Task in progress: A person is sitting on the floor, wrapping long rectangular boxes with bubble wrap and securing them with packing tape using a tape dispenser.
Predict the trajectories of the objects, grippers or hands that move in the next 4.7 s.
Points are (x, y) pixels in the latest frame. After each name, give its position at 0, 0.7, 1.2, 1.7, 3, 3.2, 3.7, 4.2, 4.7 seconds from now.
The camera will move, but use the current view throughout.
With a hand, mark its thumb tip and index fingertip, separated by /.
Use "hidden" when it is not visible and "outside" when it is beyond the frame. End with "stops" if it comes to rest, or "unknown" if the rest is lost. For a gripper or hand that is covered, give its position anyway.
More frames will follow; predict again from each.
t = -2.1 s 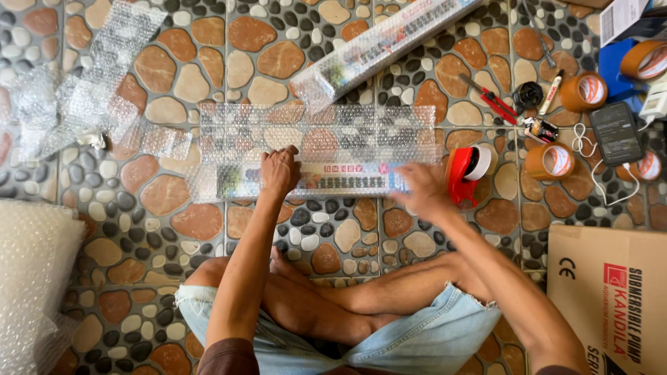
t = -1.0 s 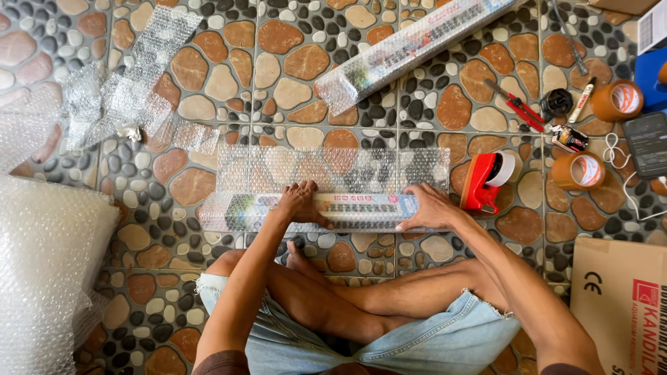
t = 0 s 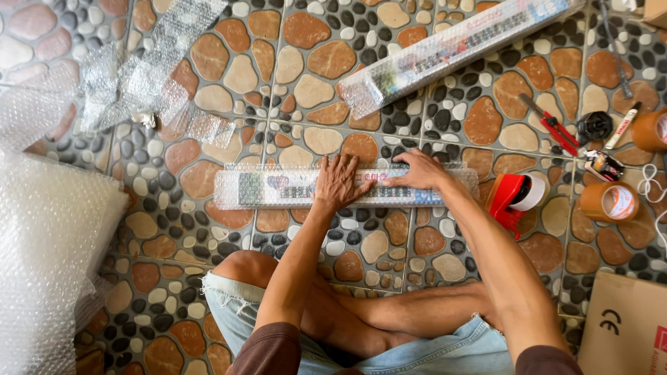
long printed product box: (344, 189) (343, 211) (347, 203) (349, 204) (345, 207) (359, 199) (360, 195) (361, 192) (356, 197)
bubble wrap sheet: (344, 185) (343, 211) (347, 203) (349, 204) (345, 207) (359, 199) (360, 195) (361, 192) (356, 198)
left hand: (379, 189)/(359, 166) (377, 228)/(362, 206) (385, 218)/(382, 192) (381, 223)/(382, 200) (385, 215)/(379, 198) (389, 213)/(386, 192) (394, 212)/(382, 202) stops
right hand: (383, 190)/(395, 167) (388, 226)/(400, 204) (514, 224)/(517, 224) (513, 225)/(520, 224) (478, 211)/(492, 213) (517, 224)/(528, 226) (497, 235)/(489, 244) (497, 240)/(501, 247) (421, 200)/(425, 205)

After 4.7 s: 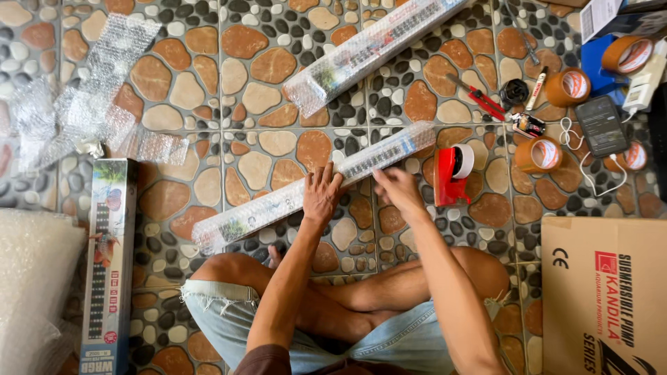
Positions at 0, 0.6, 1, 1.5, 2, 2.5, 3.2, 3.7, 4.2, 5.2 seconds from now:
long printed product box: (317, 187) (336, 171) (344, 169) (344, 163) (355, 160) (354, 163) (354, 163) (354, 163) (354, 163) (348, 162)
bubble wrap sheet: (317, 187) (336, 171) (344, 169) (344, 163) (356, 159) (353, 164) (353, 164) (353, 164) (353, 164) (348, 162)
large bundle of bubble wrap: (35, 286) (35, 286) (35, 286) (35, 286) (35, 286) (35, 286) outside outside (9, 126) (9, 126)
left hand: (349, 191)/(338, 183) (362, 182)/(350, 143) (310, 207)/(298, 181) (317, 203)/(309, 187) (317, 199)/(312, 192) (60, 288)/outside outside (42, 123)/outside (249, 145)/(227, 104) (323, 199)/(304, 186)
right hand: (374, 176)/(380, 181) (453, 185)/(473, 182) (465, 192)/(471, 191) (457, 222)/(461, 223) (312, 181)/(334, 179) (373, 197)/(379, 197) (371, 213)/(378, 214) (373, 215)/(380, 213) (453, 203)/(480, 203) (449, 203)/(455, 204)

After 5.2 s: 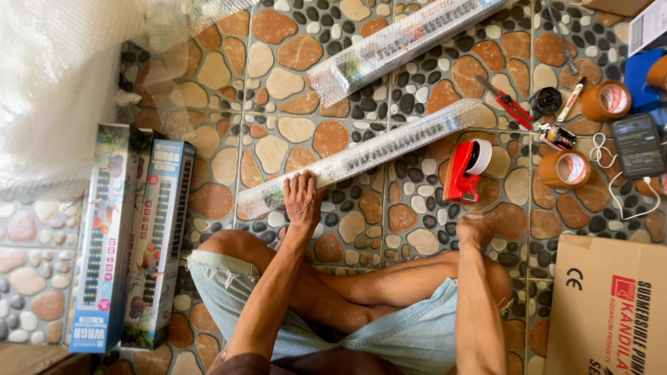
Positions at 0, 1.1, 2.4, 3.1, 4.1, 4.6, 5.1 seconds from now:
long printed product box: (360, 158) (360, 158) (399, 165) (410, 142) (419, 116) stops
bubble wrap sheet: (360, 158) (360, 159) (397, 164) (406, 142) (416, 117) stops
brown packing tape roll: (564, 170) (564, 170) (564, 170) (564, 170) (515, 165) (431, 194) (420, 198)
left hand: (330, 191)/(313, 177) (372, 181)/(354, 153) (428, 153)/(433, 83) (453, 172)/(445, 108) (512, 93)/(463, 23) (410, 170)/(462, 41) (406, 118)/(447, 62)
right hand: (458, 210)/(464, 211) (412, 171)/(410, 174) (448, 141)/(442, 108) (499, 157)/(485, 94) (541, 203)/(542, 173) (485, 196)/(445, 202) (448, 240)/(479, 202)

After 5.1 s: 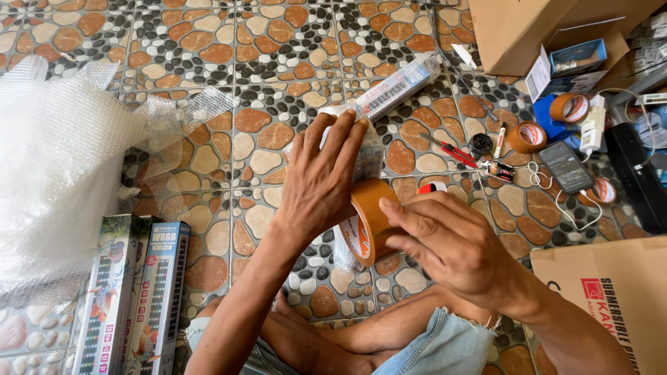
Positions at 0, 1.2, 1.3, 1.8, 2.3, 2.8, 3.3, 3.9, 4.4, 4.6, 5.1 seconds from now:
long printed product box: (360, 167) (337, 209) (339, 208) (335, 208) (326, 194) (295, 200) (249, 209) (273, 211) (279, 217) (280, 214) (298, 201)
bubble wrap sheet: (360, 167) (337, 209) (339, 208) (335, 208) (326, 194) (295, 200) (249, 209) (273, 211) (279, 217) (280, 214) (298, 201)
brown packing tape roll: (370, 222) (402, 251) (401, 250) (366, 203) (364, 164) (304, 174) (369, 230) (372, 237) (391, 239) (373, 215) (378, 201)
left hand: (346, 166)/(362, 128) (389, 212)/(374, 181) (392, 213)/(374, 181) (348, 169)/(329, 135) (328, 188)/(290, 135) (257, 131)/(204, 103) (137, 167)/(161, 171) (336, 253)/(341, 218) (374, 265)/(367, 245) (382, 244)/(379, 234) (374, 210)/(373, 192)
right hand: (390, 245)/(391, 207) (329, 43)/(336, 42) (337, 79)/(342, 77) (369, 95)/(323, 105) (379, 161)/(380, 160) (316, 172)/(323, 175) (359, 246)/(368, 237) (361, 246)/(380, 248) (375, 241)/(381, 238) (372, 188)/(366, 172) (384, 215)/(383, 218)

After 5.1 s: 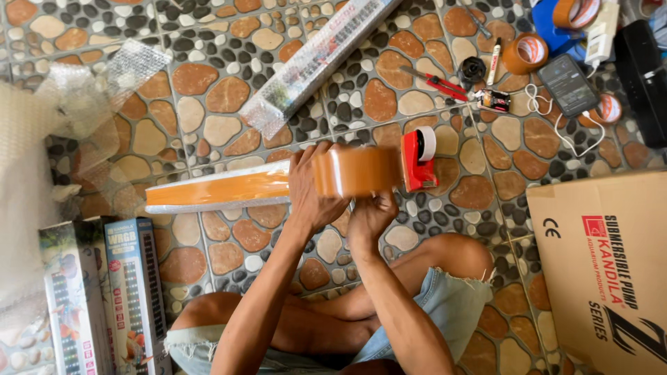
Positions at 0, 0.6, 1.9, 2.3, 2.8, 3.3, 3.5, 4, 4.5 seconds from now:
long printed product box: (261, 184) (255, 187) (309, 175) (267, 169) (203, 187) (240, 197) (247, 201) (243, 191) (243, 188)
bubble wrap sheet: (261, 184) (255, 187) (309, 175) (267, 169) (203, 187) (240, 197) (247, 201) (243, 191) (243, 188)
brown packing tape roll: (356, 172) (371, 174) (407, 205) (227, 136) (307, 197) (365, 209) (369, 212) (371, 211) (380, 220)
left hand: (353, 184)/(349, 162) (358, 196)/(342, 175) (373, 184)/(391, 91) (120, 134)/(119, 84) (62, 172)/(98, 155) (117, 164)/(129, 168) (208, 193)/(204, 183) (349, 233)/(345, 197) (367, 233)/(356, 216)
right hand: (367, 183)/(366, 187) (356, 197)/(352, 187) (427, 215)/(384, 185) (222, 115)/(223, 133) (293, 214)/(304, 206) (346, 219)/(377, 218) (342, 218)/(372, 221) (361, 219)/(383, 222) (406, 145)/(404, 143)

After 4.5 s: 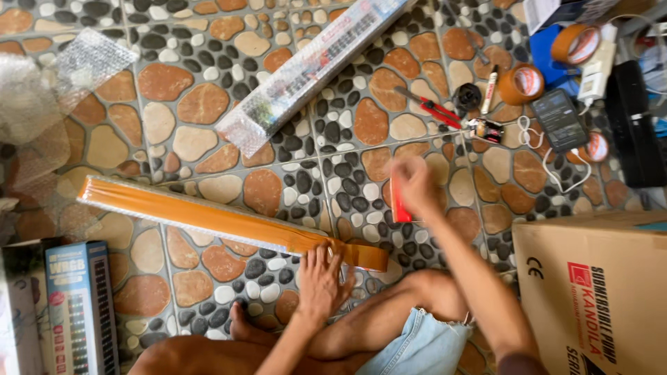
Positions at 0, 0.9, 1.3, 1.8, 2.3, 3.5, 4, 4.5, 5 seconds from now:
long printed product box: (214, 219) (214, 213) (216, 217) (200, 221) (272, 215) (274, 204) (276, 206) (272, 208) (238, 195)
bubble wrap sheet: (214, 219) (214, 213) (216, 217) (200, 221) (272, 215) (274, 204) (276, 206) (272, 208) (238, 195)
brown packing tape roll: (365, 258) (362, 266) (365, 270) (270, 299) (188, 291) (44, 261) (110, 239) (107, 243) (40, 269)
red utility knife: (436, 110) (385, 200) (359, 241) (388, 167) stops
left hand: (350, 273)/(338, 253) (343, 249)/(342, 266) (355, 256)/(350, 265) (270, 289)/(266, 280) (203, 300)/(203, 275) (123, 251)/(117, 242) (153, 230)/(146, 232) (153, 235)/(149, 237) outside/(26, 226)
right hand: (396, 179)/(394, 176) (394, 216)/(386, 206) (364, 246)/(364, 242) (286, 271)/(304, 226) (347, 213)/(347, 192) (408, 193)/(406, 196) (396, 195)/(402, 197) (368, 199)/(382, 191) (352, 198)/(363, 186)

